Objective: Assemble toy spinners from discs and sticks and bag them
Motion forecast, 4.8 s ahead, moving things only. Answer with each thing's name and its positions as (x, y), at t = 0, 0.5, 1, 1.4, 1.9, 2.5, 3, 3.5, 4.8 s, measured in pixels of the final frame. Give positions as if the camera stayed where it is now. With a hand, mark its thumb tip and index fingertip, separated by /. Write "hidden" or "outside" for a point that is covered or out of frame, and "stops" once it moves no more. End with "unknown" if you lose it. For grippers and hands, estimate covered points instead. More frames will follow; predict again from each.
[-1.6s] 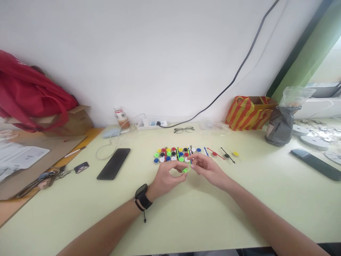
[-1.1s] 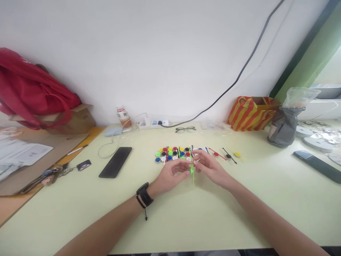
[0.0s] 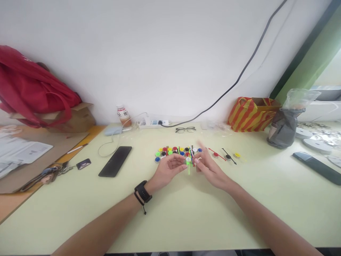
green toy spinner: (189, 164) (189, 164) (188, 164) (188, 165) (189, 166) (189, 166) (208, 156) (220, 149) hidden
left hand: (188, 168)/(185, 161) (188, 168)/(186, 162) (188, 168)/(186, 162) (188, 169)/(186, 163) (188, 168)/(186, 163) (189, 172)/(187, 165) (191, 171)/(189, 171) (192, 174)/(190, 173) (193, 176)/(191, 176)
right hand: (197, 160)/(193, 162) (190, 168)/(191, 163) (196, 161)/(196, 171) (190, 169)/(191, 165) (198, 158)/(202, 175) (190, 168)/(191, 172) (215, 152)/(218, 154) (224, 156)/(222, 155) (213, 155)/(210, 156)

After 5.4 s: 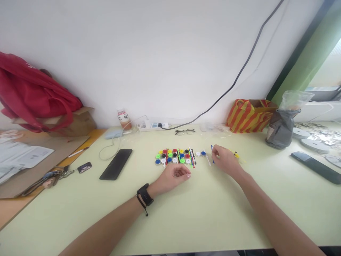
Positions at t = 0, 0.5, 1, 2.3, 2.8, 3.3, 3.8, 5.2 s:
blue arrow stick: (213, 154) (211, 148) (209, 150) (185, 170) (183, 173) (184, 169) (190, 171) (189, 168)
blue disc: (203, 153) (203, 153) (203, 153) (187, 172) (187, 171) (185, 170) (187, 172) (187, 165)
left hand: (193, 177)/(191, 177) (193, 177)/(191, 177) (193, 177)/(191, 178) (193, 176)/(193, 173) (194, 176)/(193, 173) (192, 176)/(187, 171) (191, 177)/(187, 173) (189, 169)/(187, 165)
right hand: (215, 156)/(214, 156) (214, 150)/(213, 151) (213, 153)/(212, 153) (193, 172)/(192, 170) (191, 175)/(192, 175) (192, 170)/(188, 165) (194, 167)/(191, 164) (195, 165)/(190, 154)

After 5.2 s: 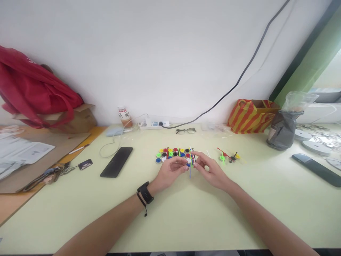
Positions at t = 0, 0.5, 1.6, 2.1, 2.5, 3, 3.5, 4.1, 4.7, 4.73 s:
blue arrow stick: (190, 167) (190, 166) (189, 164) (188, 165) (189, 165) (193, 168) (215, 151) hidden hidden hidden
left hand: (190, 168)/(188, 164) (189, 167)/(187, 162) (188, 166)/(187, 161) (187, 165)/(187, 160) (188, 167)/(187, 161) (190, 168)/(190, 162) (192, 172)/(191, 172) stops
right hand: (196, 164)/(190, 153) (195, 162)/(203, 174) (196, 161)/(196, 146) (197, 157)/(200, 170) (192, 165)/(192, 162) (194, 163)/(197, 170) (217, 155)/(220, 159) (211, 157)/(211, 160) stops

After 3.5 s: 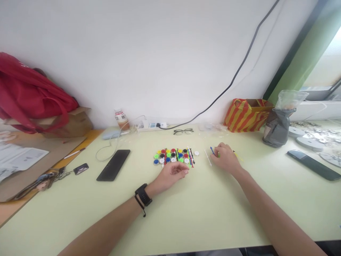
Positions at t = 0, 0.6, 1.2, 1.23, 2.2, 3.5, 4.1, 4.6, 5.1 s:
white arrow stick: (208, 157) (208, 158) (205, 152) (206, 153) (198, 156) (193, 152) (186, 160) (181, 159) (184, 161)
white disc: (197, 153) (197, 153) (197, 153) (197, 153) hidden (185, 166) stops
left hand: (191, 172)/(189, 172) (190, 173)/(189, 173) (191, 174)/(190, 174) (191, 174)/(190, 174) (190, 171)/(189, 167) (186, 166)/(188, 164) (189, 172)/(190, 166) (189, 171)/(191, 168) (188, 171)/(188, 166)
right hand: (215, 155)/(218, 158) (209, 157)/(209, 160) (212, 157)/(211, 159) (211, 156)/(210, 159) (199, 159)/(198, 161) (194, 161)/(190, 165) (188, 167)/(186, 169) (189, 166)/(188, 167) (189, 167)/(188, 170)

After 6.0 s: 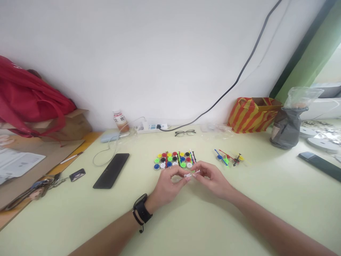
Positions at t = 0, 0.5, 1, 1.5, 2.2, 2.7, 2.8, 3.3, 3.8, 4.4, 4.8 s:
green toy spinner: (226, 161) (226, 161) (226, 161) (226, 161) (227, 166) (219, 178) (216, 182) (201, 204) stops
blue arrow stick: (221, 157) (221, 157) (221, 157) (221, 157) (221, 158) (214, 174) (214, 184) (191, 206) stops
blue disc: (219, 157) (219, 157) (219, 157) (219, 157) (220, 157) (213, 173) (213, 183) (192, 205) stops
white arrow stick: (192, 174) (192, 177) (190, 174) (190, 172) (189, 174) (179, 173) (181, 169) (184, 177) (188, 186) stops
white disc: (188, 176) (190, 175) (188, 171) (190, 173) (187, 172) (181, 171) (181, 169) (184, 177) (188, 187) stops
clear plastic bag: (210, 131) (210, 131) (210, 131) (210, 131) (210, 131) (210, 131) (210, 131) (210, 131) (210, 131) (209, 127) (185, 149)
left hand: (191, 178)/(191, 177) (190, 176)/(192, 170) (188, 173)/(188, 167) (189, 175)/(190, 170) (185, 169)/(187, 167) (184, 170)/(187, 172) (183, 170)/(190, 174) (194, 186)/(205, 182) (194, 158)/(197, 162) (179, 136)/(180, 129) (183, 135)/(181, 141)
right hand: (193, 173)/(191, 172) (196, 169)/(194, 161) (197, 170)/(205, 187) (192, 175)/(193, 177) (222, 156)/(225, 148) (214, 178)/(205, 166) (215, 189)/(203, 176) (199, 214)/(191, 196) (216, 145)/(215, 141) (215, 126)/(212, 122) (194, 143)/(191, 137)

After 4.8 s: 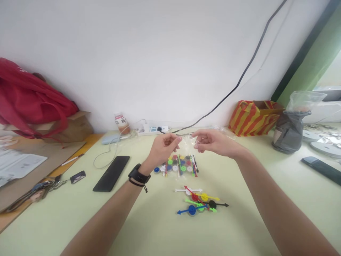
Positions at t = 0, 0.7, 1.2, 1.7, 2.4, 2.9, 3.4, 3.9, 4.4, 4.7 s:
clear plastic bag: (185, 153) (185, 162) (178, 143) (176, 133) (180, 135) (193, 145) (195, 145) (194, 149) (178, 145) (170, 143)
left hand: (184, 139)/(181, 144) (183, 143)/(183, 144) (163, 125)/(163, 130) (159, 122)/(162, 124) (164, 124)/(169, 124) (174, 130)/(179, 126) (173, 127)/(179, 126) (196, 167)/(200, 134) (175, 155)/(173, 131) (173, 154)/(170, 135)
right hand: (194, 147)/(192, 141) (188, 155)/(179, 136) (197, 138)/(197, 136) (196, 129)/(196, 129) (193, 132)/(187, 138) (206, 142)/(180, 139) (208, 136)/(177, 135) (199, 124)/(175, 151) (191, 153)/(186, 145) (185, 160)/(185, 164)

